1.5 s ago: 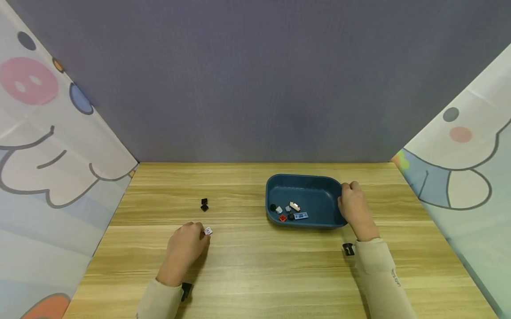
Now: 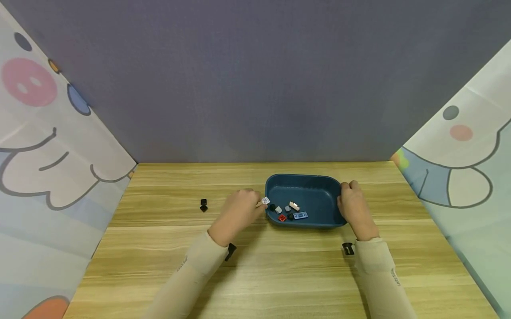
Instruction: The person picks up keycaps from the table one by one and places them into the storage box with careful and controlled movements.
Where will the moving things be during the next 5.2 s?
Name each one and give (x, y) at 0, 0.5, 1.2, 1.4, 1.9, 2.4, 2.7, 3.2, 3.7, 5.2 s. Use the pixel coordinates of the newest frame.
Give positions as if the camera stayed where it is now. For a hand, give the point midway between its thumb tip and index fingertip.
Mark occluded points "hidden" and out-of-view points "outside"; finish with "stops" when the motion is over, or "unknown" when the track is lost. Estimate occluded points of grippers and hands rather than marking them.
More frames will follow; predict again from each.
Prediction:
white keycap: (265, 201) (281, 196) (277, 194) stops
black keycap: (204, 208) (204, 208) (204, 208) (204, 208) (204, 208) (204, 208) (204, 208) (204, 209) (203, 208) (272, 190)
left hand: (261, 211) (279, 207) (268, 206) (252, 205) (223, 207) (200, 214) (196, 221) (197, 218) (199, 219) (270, 200)

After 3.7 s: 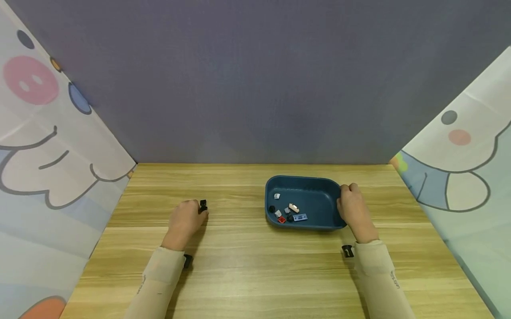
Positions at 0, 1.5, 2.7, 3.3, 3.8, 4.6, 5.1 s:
black keycap: (203, 208) (272, 192) (284, 205) stops
left hand: (198, 219) (270, 201) (241, 197) (199, 201) (194, 204) (196, 207) (197, 208)

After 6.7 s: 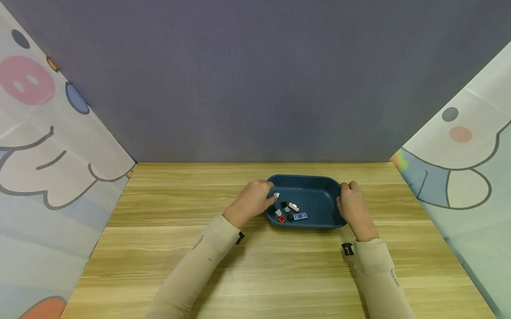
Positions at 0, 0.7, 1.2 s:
left hand: (275, 196) (253, 200) (233, 205)

